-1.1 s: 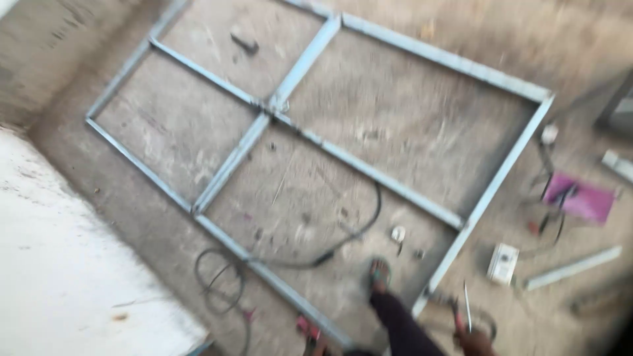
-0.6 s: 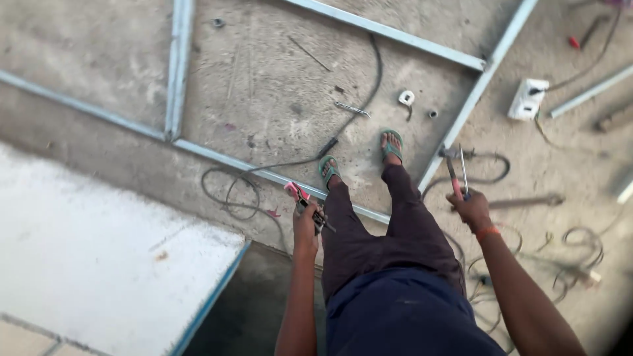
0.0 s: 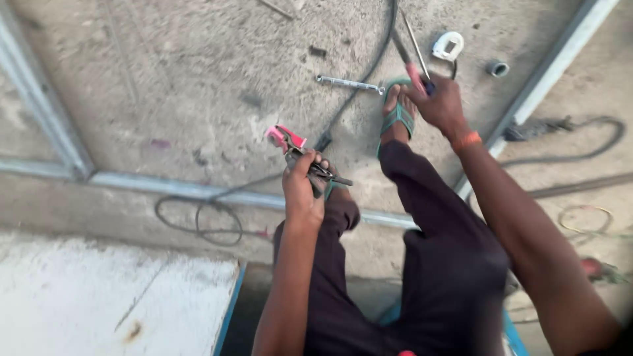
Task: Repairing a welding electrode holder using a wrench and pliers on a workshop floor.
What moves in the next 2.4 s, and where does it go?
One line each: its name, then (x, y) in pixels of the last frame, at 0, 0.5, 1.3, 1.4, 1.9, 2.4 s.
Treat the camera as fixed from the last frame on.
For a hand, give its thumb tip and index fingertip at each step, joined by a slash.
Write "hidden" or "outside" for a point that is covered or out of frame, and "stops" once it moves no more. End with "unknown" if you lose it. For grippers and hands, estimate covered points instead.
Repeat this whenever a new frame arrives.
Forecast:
pink and black electrode holder: (305, 158) (310, 48) (274, 71) (273, 73) (258, 75) (270, 70)
red-handled pliers: (409, 65) (385, 14) (393, 23) (396, 17) (395, 52) (334, 116)
blue-handled screwdriver: (420, 59) (404, 12) (406, 113) stops
left hand: (313, 154)/(313, 157) (307, 37)/(311, 42) (261, 57)/(270, 60) (256, 60)/(267, 60) (246, 60)/(258, 55) (271, 58)/(292, 58)
right hand: (405, 92)/(419, 90) (384, 38)/(399, 42) (402, 61)/(419, 45) (397, 51)/(416, 32) (393, 80)/(389, 71) (346, 138)/(328, 117)

